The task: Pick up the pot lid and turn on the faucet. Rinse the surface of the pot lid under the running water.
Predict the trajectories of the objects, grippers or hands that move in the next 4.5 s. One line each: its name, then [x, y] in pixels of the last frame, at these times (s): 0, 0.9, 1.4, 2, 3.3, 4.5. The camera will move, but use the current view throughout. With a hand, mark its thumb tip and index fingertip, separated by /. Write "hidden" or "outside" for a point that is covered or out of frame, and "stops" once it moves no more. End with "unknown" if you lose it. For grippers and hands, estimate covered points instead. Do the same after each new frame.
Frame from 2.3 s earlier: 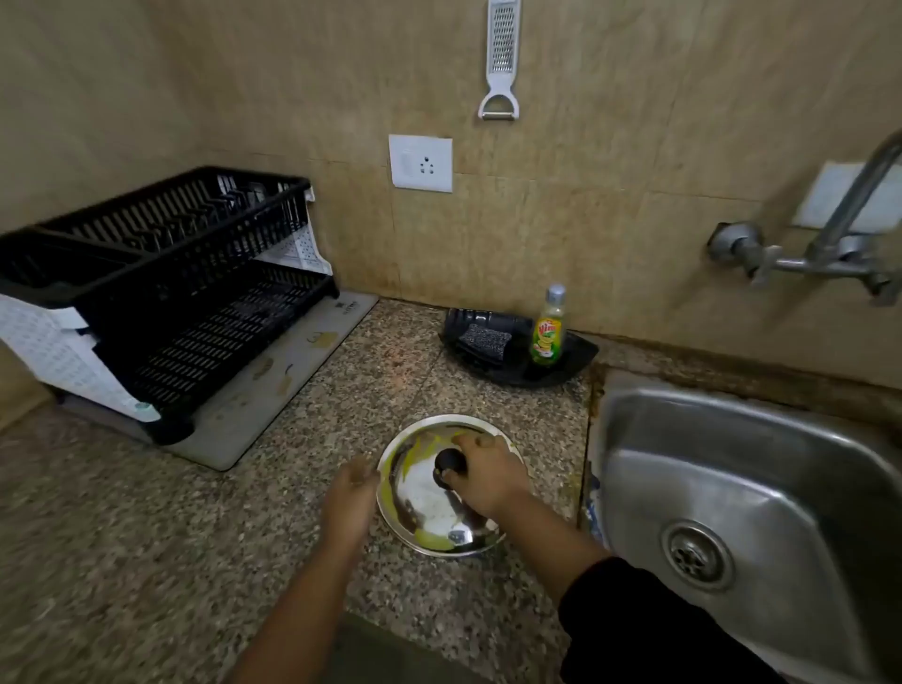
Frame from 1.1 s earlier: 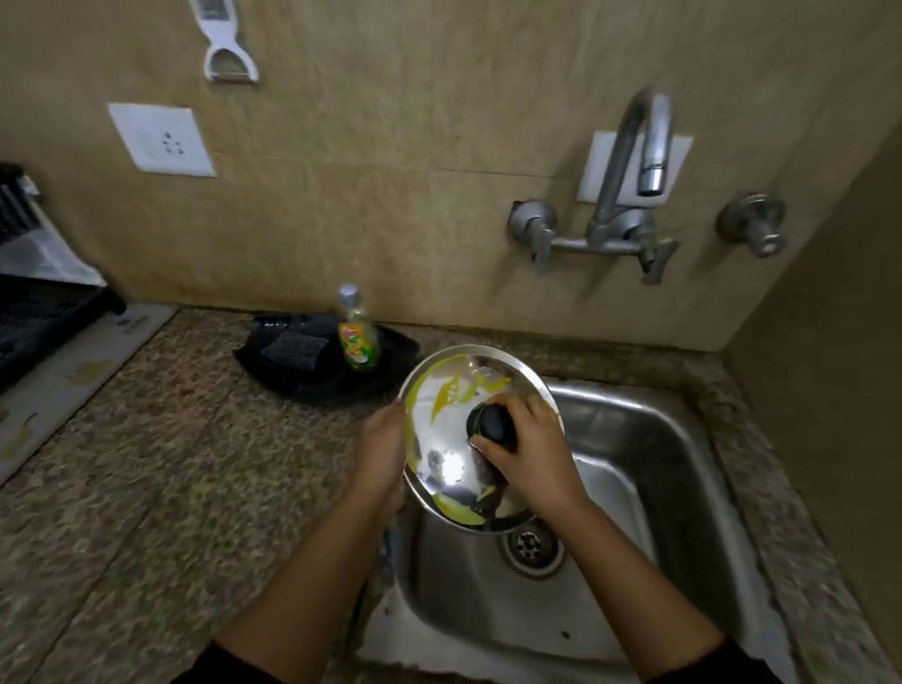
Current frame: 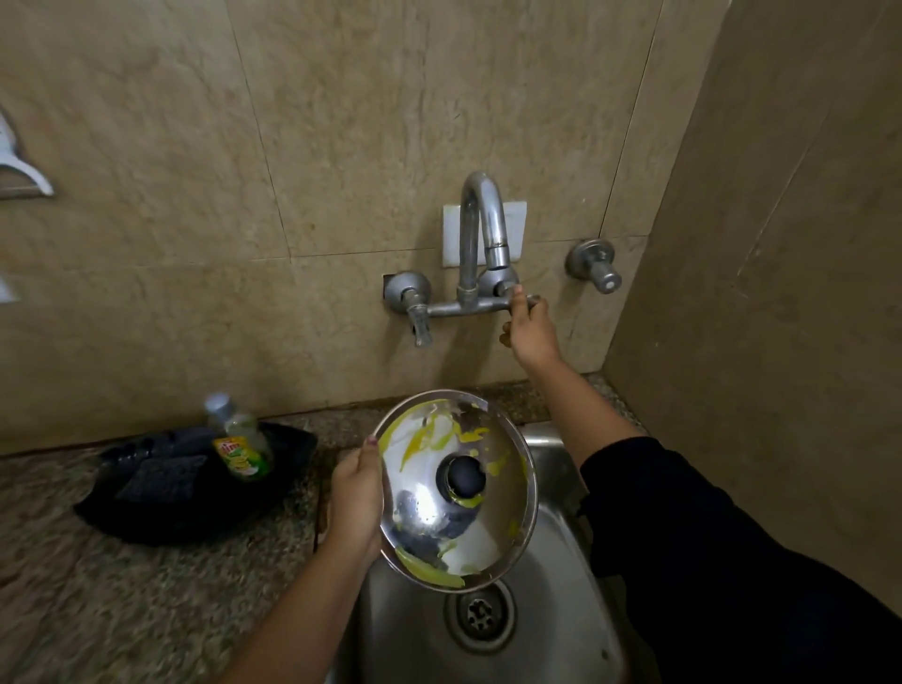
steel pot lid with black knob: [454, 489] [464, 490] [462, 470] [467, 455] [465, 440] [474, 424]
left hand: [372, 437]/[397, 450] [391, 432]/[415, 443] [389, 409]/[410, 422] [397, 410]/[414, 424] [404, 399]/[416, 420] [417, 383]/[442, 405]
right hand: [517, 284]/[513, 302] [458, 418]/[460, 375] [456, 402]/[436, 377] [494, 345]/[499, 389] [485, 353]/[495, 384] [489, 383]/[486, 387]

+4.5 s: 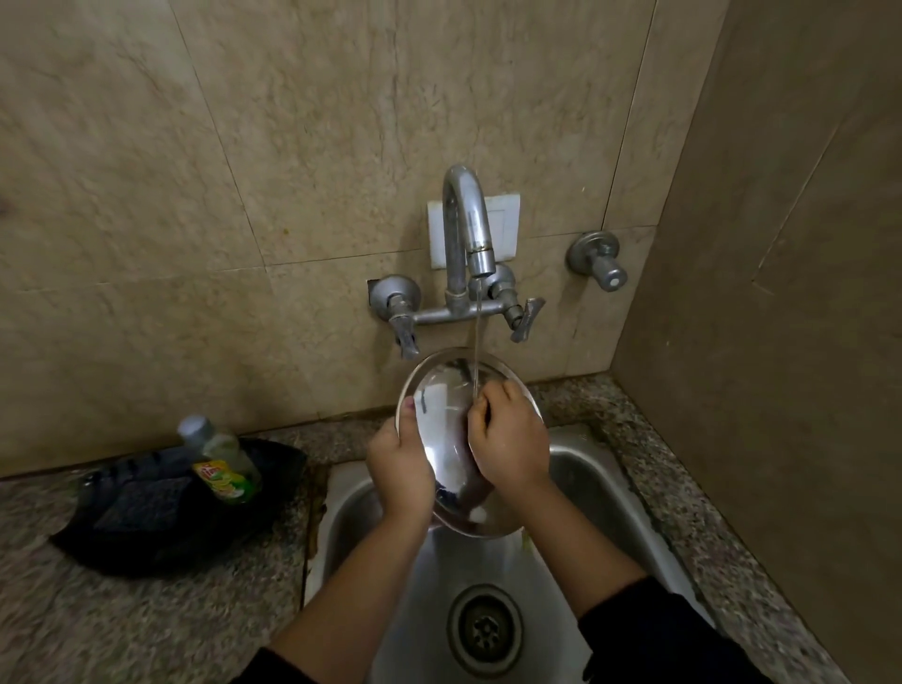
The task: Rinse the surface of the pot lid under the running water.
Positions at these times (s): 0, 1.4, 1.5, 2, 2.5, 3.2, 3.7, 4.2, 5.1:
steel pot lid with black knob: [468, 443] [469, 474] [470, 464] [459, 475] [459, 478] [455, 452] [465, 471] [446, 462] [447, 536]
left hand: [404, 400]/[431, 424] [408, 403]/[420, 435] [396, 405]/[412, 438] [402, 396]/[410, 424] [379, 425]/[399, 449] [375, 418]/[402, 437] [394, 414]/[410, 436] [380, 396]/[392, 417] [369, 466]/[413, 491]
right hand: [483, 397]/[481, 400] [417, 396]/[420, 384] [431, 375]/[442, 377] [435, 376]/[449, 388] [481, 414]/[477, 375] [404, 508]/[392, 466] [458, 380]/[456, 383] [467, 373]/[471, 388] [468, 465]/[462, 458]

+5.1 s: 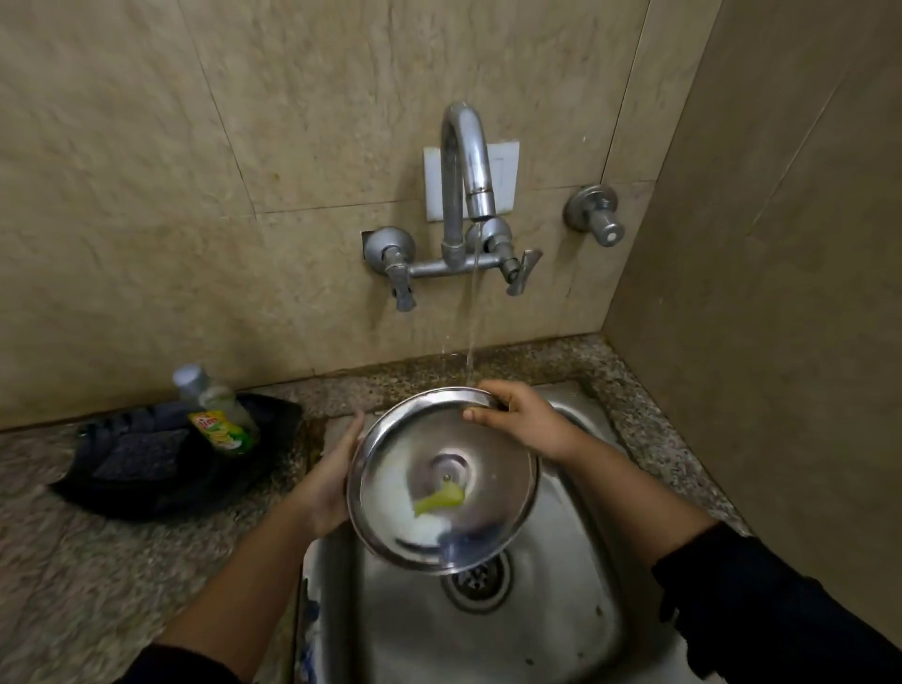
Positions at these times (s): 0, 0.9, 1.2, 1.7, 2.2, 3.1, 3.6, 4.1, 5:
steel pot lid with black knob: [443, 479] [466, 456] [475, 454] [476, 425] [484, 425] [484, 430] [476, 436] [474, 447] [458, 459]
left hand: [366, 415]/[410, 439] [404, 376]/[428, 394] [439, 395]/[446, 395] [402, 357]/[433, 378] [402, 359]/[432, 379] [402, 377]/[433, 398] [434, 409]/[435, 400] [447, 403]/[452, 398] [440, 403]/[445, 392]
right hand: [464, 413]/[458, 407] [440, 357]/[445, 370] [429, 354]/[440, 369] [528, 263]/[520, 274] [532, 250]/[517, 273] [457, 386]/[479, 337] [419, 381]/[412, 365] [417, 369]/[421, 362] [418, 365]/[443, 374]

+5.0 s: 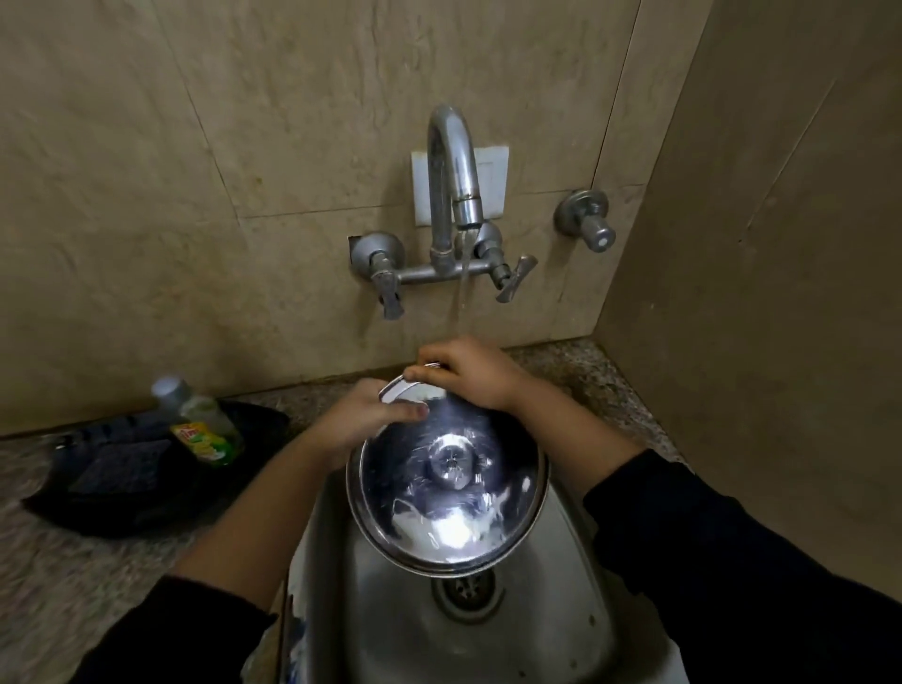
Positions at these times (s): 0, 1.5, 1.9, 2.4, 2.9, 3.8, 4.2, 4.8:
steel pot lid with black knob: [447, 471] [444, 451] [449, 433] [471, 426] [483, 423] [449, 442] [445, 418] [458, 444]
left hand: [428, 413]/[434, 402] [418, 402]/[423, 383] [404, 392]/[406, 381] [379, 383]/[412, 397] [394, 378]/[426, 391] [405, 388]/[414, 395] [394, 377]/[404, 381] [423, 400]/[425, 397]
right hand: [405, 374]/[431, 383] [421, 344]/[444, 363] [455, 327]/[454, 335] [420, 389]/[443, 338] [422, 387]/[436, 335] [479, 342]/[481, 361] [477, 320]/[485, 346] [446, 336]/[466, 357]

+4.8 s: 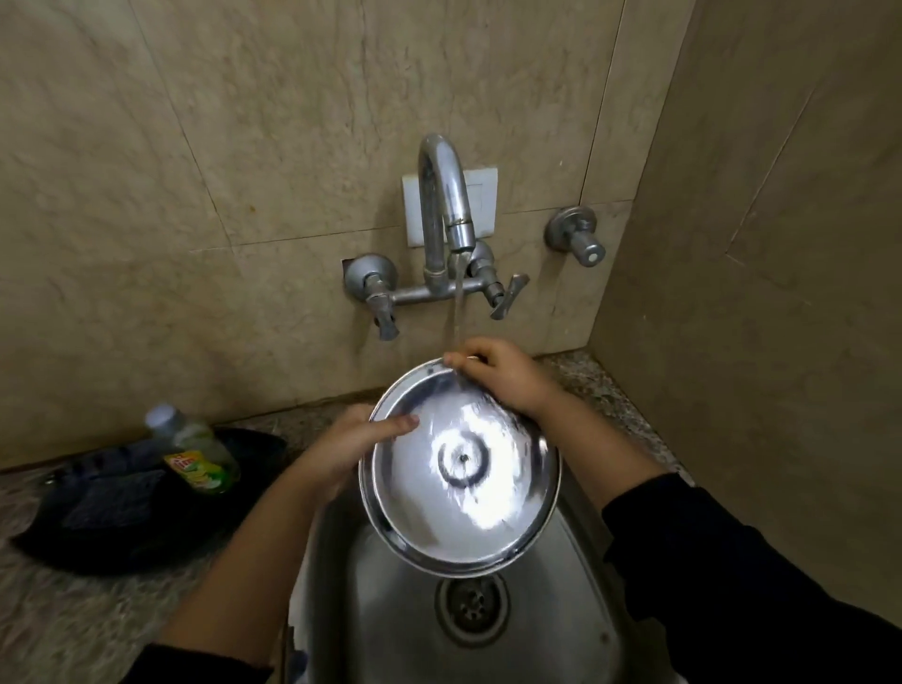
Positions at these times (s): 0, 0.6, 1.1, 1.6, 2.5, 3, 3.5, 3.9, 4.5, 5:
steel pot lid with black knob: [459, 467] [446, 468] [429, 449] [448, 464] [487, 462] [466, 448] [473, 472] [466, 465] [435, 448] [458, 427]
left hand: [423, 424]/[424, 419] [406, 405]/[410, 403] [372, 445]/[375, 442] [404, 415]/[412, 411] [404, 412]/[433, 426] [386, 400]/[413, 422] [425, 386]/[433, 417] [419, 383]/[433, 400] [378, 389]/[397, 405] [403, 388]/[424, 404]
right hand: [444, 358]/[464, 378] [416, 363]/[434, 379] [523, 441]/[501, 443] [467, 355]/[470, 377] [423, 442]/[441, 379] [490, 537]/[452, 519] [490, 395]/[483, 395] [422, 375]/[436, 375] [458, 359]/[457, 360] [458, 376]/[474, 384]

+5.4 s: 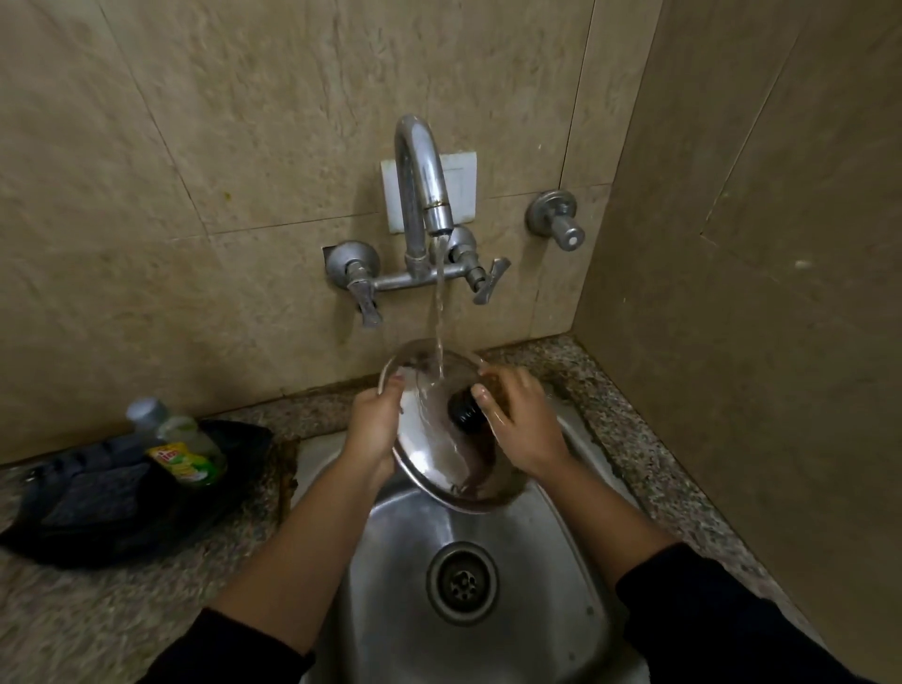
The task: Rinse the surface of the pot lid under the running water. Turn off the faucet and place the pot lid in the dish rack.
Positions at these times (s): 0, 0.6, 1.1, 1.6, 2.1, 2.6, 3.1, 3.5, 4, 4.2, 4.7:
steel pot lid with black knob: [454, 424] [452, 430] [436, 433] [460, 412] [446, 442] [417, 428] [414, 467] [428, 483] outside outside outside
left hand: [401, 374]/[417, 393] [385, 380]/[423, 388] [343, 414]/[352, 410] [405, 365]/[435, 390] [402, 394]/[413, 403] [359, 380]/[367, 388] [313, 452]/[340, 457] [328, 505]/[346, 491] outside outside unknown
right hand: [470, 391]/[477, 374] [471, 397]/[459, 394] [474, 392]/[457, 377] [504, 431]/[479, 414] [506, 331]/[514, 311] [475, 279]/[486, 271] [483, 449]/[479, 424] [446, 443]/[438, 430] [75, 433]/[74, 421] outside outside

